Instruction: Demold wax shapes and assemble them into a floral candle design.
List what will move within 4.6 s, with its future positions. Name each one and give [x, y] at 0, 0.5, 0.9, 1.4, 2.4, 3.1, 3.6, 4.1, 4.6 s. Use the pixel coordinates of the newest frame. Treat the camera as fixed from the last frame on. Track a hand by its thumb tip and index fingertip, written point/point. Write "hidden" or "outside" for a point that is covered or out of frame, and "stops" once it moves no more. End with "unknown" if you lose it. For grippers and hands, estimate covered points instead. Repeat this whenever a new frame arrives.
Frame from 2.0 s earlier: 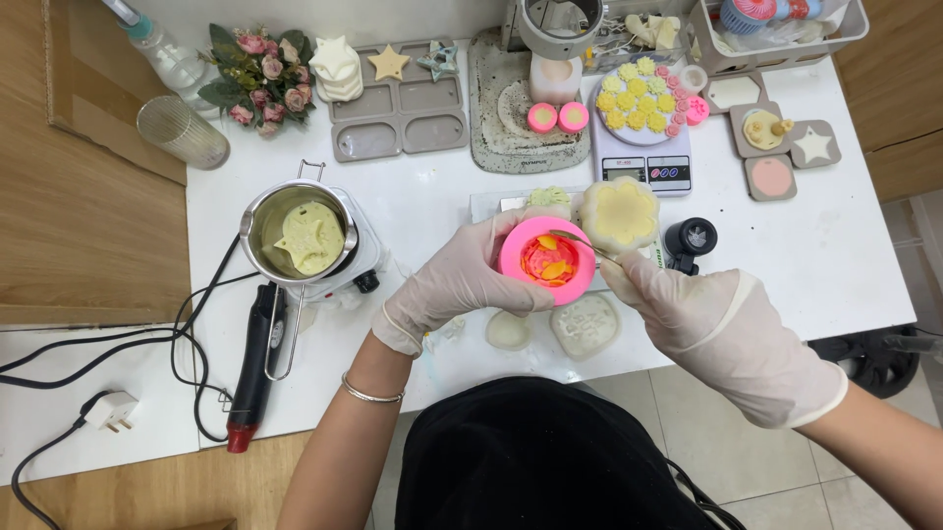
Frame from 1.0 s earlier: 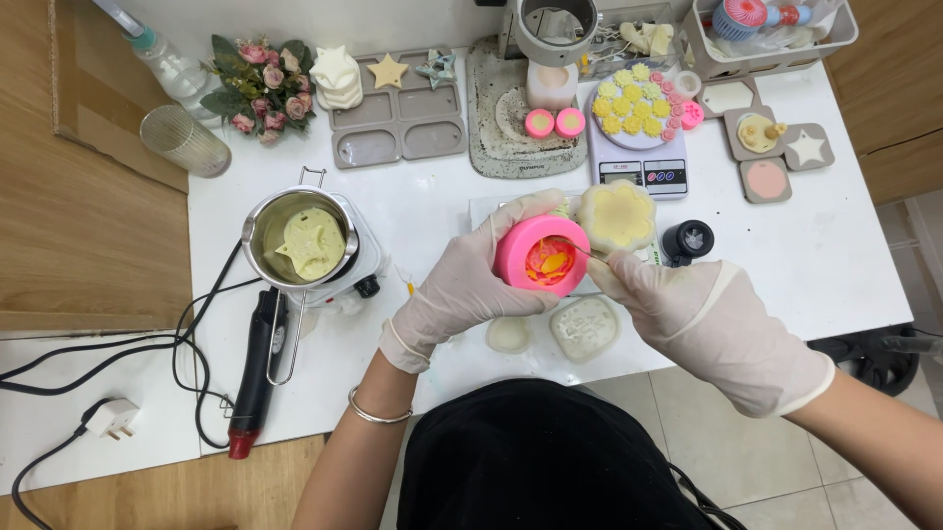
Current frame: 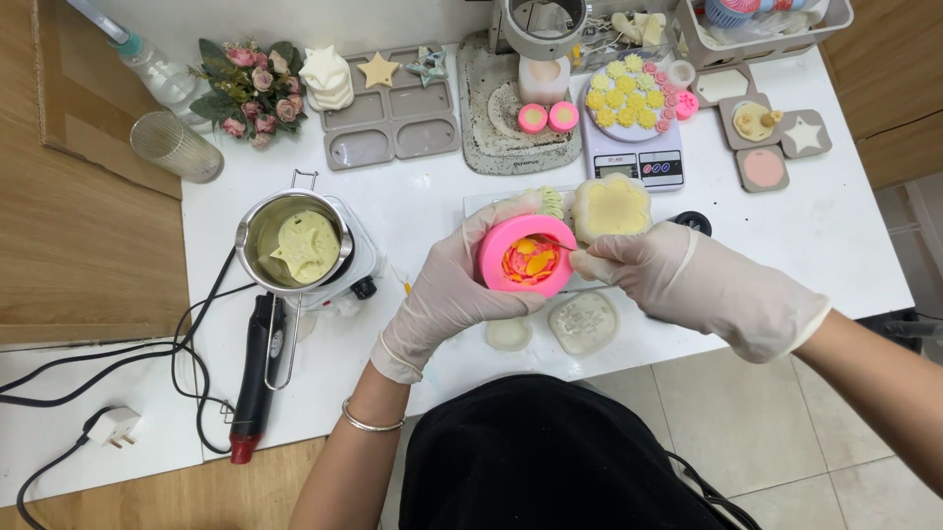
thin metal spatula: [572, 250] [572, 254] [568, 273] [571, 252] [576, 254] [579, 260] [576, 260] [576, 260] [575, 252]
left hand: [542, 303]/[533, 202] [531, 325]/[543, 228] [532, 317]/[539, 219] [553, 287]/[514, 190] [558, 293]/[518, 203] [564, 296]/[515, 208] [561, 284]/[507, 195] [548, 308]/[530, 218] [551, 305]/[521, 210]
right hand: [586, 267]/[575, 248] [613, 258]/[575, 250] [621, 303]/[579, 271] [586, 274]/[577, 271] [599, 277]/[589, 278] [602, 288]/[583, 278] [601, 293]/[580, 272] [596, 268]/[596, 268] [597, 268]/[597, 278]

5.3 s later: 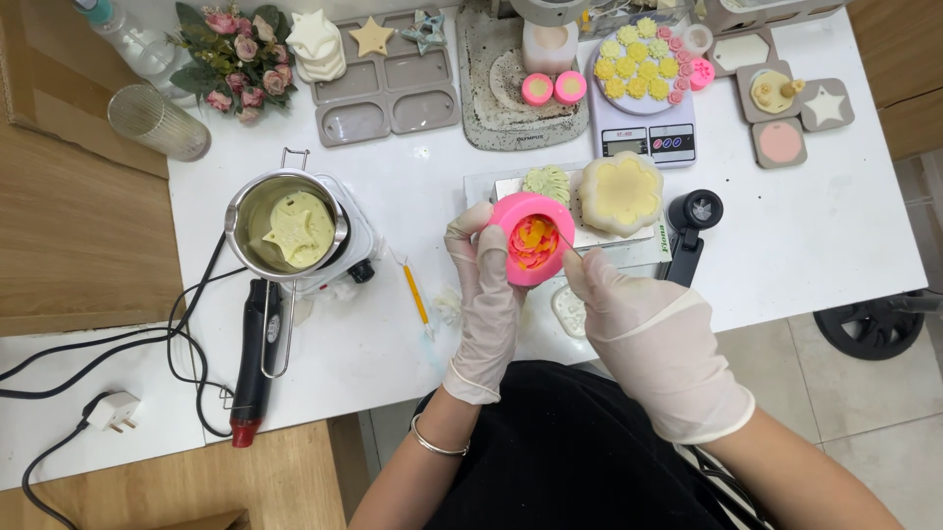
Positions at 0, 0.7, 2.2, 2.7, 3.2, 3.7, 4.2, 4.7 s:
large pink silicone flower mold: [532, 237] [511, 238] [532, 234] [524, 235] [520, 241] [524, 240] [515, 237] [513, 241]
thin metal spatula: [569, 247] [555, 244] [568, 247] [561, 251] [562, 243] [567, 246] [558, 262] [551, 261]
left hand: [491, 236]/[484, 212] [476, 246]/[464, 224] [496, 240]/[484, 217] [489, 241]/[478, 220] [480, 233]/[474, 214] [482, 233]/[477, 215] [471, 247]/[466, 222] [478, 252]/[465, 232]
right hand: [581, 276]/[584, 269] [591, 285]/[552, 250] [586, 284]/[569, 269] [576, 280]/[573, 272] [570, 268]/[561, 287] [574, 269]/[566, 275] [570, 305]/[560, 282] [572, 302]/[553, 282]

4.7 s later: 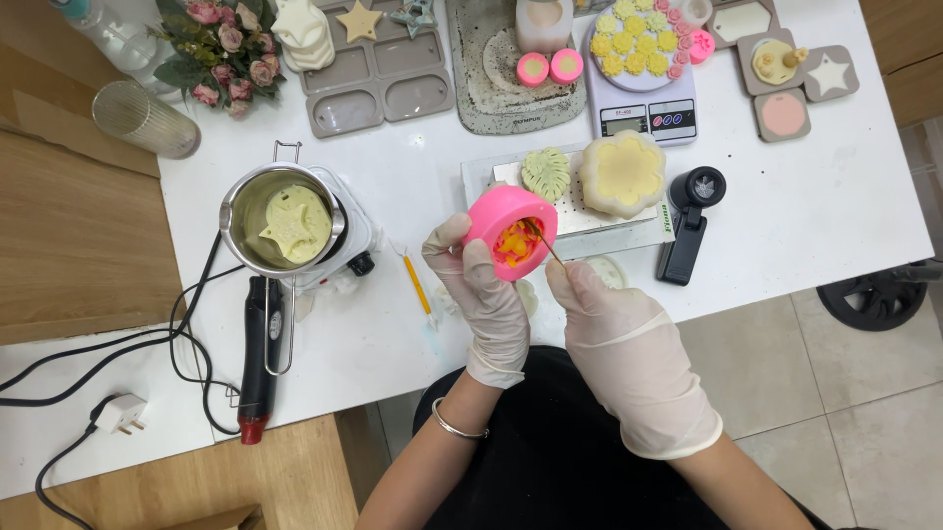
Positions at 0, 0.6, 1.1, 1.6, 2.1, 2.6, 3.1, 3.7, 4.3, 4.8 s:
large pink silicone flower mold: [511, 233] [517, 237] [517, 240] [519, 238] [530, 230] [530, 225] stops
thin metal spatula: [551, 252] [554, 259] [559, 258] [565, 251] [573, 244] [567, 252] [564, 246] [567, 234] [574, 228] [575, 235]
left hand: [475, 246]/[462, 225] [460, 241]/[463, 219] [464, 238]/[465, 217] [466, 229]/[469, 208] [483, 221]/[480, 203] [485, 217]/[480, 197] [481, 222]/[475, 200] [482, 219]/[486, 180] [496, 225]/[486, 181] [495, 217]/[493, 176]
right hand: [573, 294]/[554, 274] [569, 298]/[551, 276] [562, 266]/[556, 268] [572, 260]/[562, 293] [575, 262]/[562, 283] [573, 267]/[553, 286] [593, 291]/[568, 258] [575, 266]/[574, 237] [579, 261]/[582, 245] [589, 272]/[583, 245]

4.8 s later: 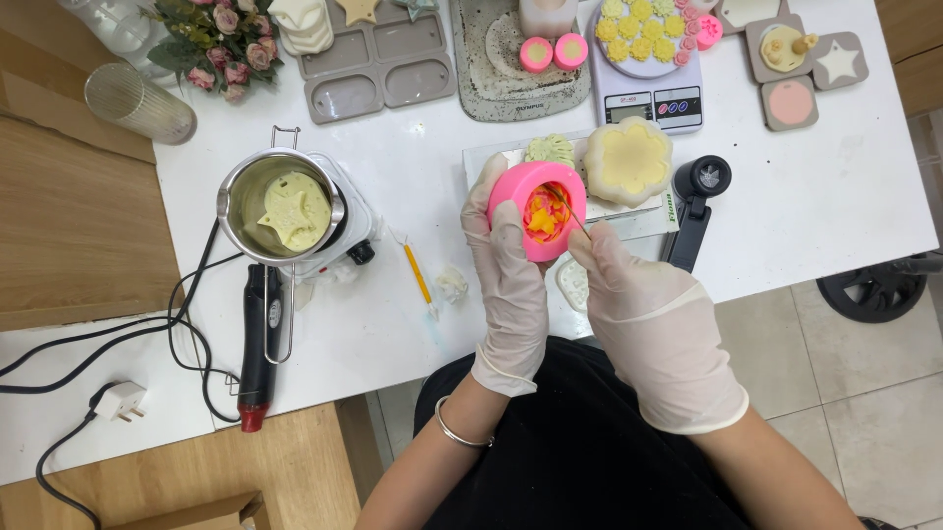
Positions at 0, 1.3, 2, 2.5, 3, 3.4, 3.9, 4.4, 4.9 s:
large pink silicone flower mold: [539, 211] [530, 218] [533, 225] [544, 231] [544, 251] [543, 263] [545, 256] [525, 227] [535, 227]
thin metal spatula: [581, 225] [569, 228] [572, 224] [575, 223] [576, 227] [577, 234] [586, 237] [583, 249] [575, 229]
left hand: [499, 207]/[497, 165] [477, 198]/[503, 173] [477, 198]/[508, 208] [498, 201]/[515, 217] [508, 208]/[519, 221] [513, 221]/[522, 238] [511, 220]/[524, 233] [478, 213]/[503, 200] [470, 213]/[521, 182]
right hand: [594, 263]/[589, 236] [614, 274]/[577, 232] [601, 257]/[577, 212] [585, 244]/[599, 222] [591, 247]/[590, 243] [597, 224]/[588, 234] [614, 244]/[600, 243] [603, 305]/[587, 264] [606, 293]/[586, 221]

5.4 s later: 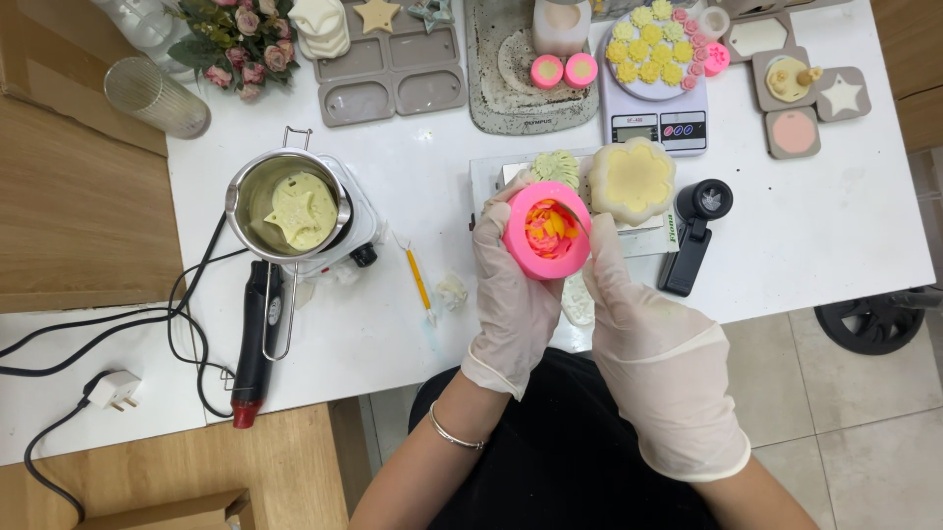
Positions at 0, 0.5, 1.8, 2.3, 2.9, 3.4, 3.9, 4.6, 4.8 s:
large pink silicone flower mold: [548, 230] [545, 245] [560, 268] [565, 268] [554, 255] [563, 254] [547, 254] [556, 247] [558, 246]
thin metal spatula: [585, 230] [579, 234] [599, 248] [602, 246] [584, 257] [588, 245] [575, 245] [576, 242] [589, 240]
left hand: [503, 204]/[526, 180] [513, 199]/[534, 195] [540, 221]/[558, 222] [546, 224]/[567, 219] [535, 205]/[549, 205] [541, 217]/[548, 199] [526, 208]/[545, 198] [534, 200]/[553, 196] [534, 204]/[553, 198]
right hand: [605, 286]/[600, 212] [600, 262]/[576, 213] [615, 267]/[592, 258] [636, 270]/[610, 250] [640, 319]/[587, 261] [621, 302]/[595, 239] [644, 302]/[578, 238] [651, 292]/[582, 229] [670, 302]/[595, 234]

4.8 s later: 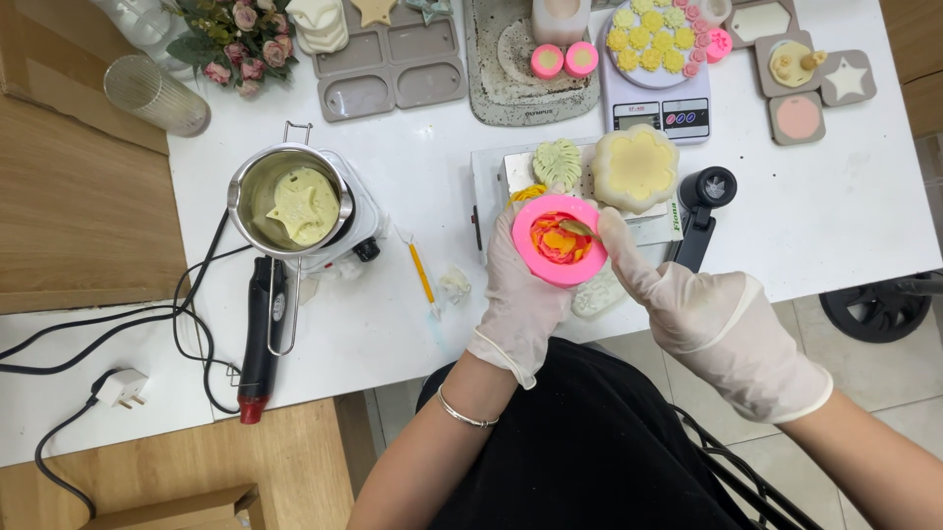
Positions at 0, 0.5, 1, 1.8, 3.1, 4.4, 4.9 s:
large pink silicone flower mold: [558, 238] [553, 238] [568, 266] [566, 284] [560, 241] [555, 236] [550, 234]
thin metal spatula: [589, 231] [584, 225] [594, 239] [596, 258] [590, 231] stops
left hand: [534, 196]/[553, 190] [523, 195]/[545, 191] [547, 213]/[563, 218] [558, 230]/[583, 236] [523, 204]/[545, 197] [508, 202]/[532, 186] [495, 195]/[521, 187]
right hand: [672, 292]/[596, 225] [623, 271]/[590, 212] [634, 263]/[596, 231] [643, 291]/[606, 257] [616, 288]/[592, 225] [605, 301]/[595, 230] [622, 314]/[601, 230]

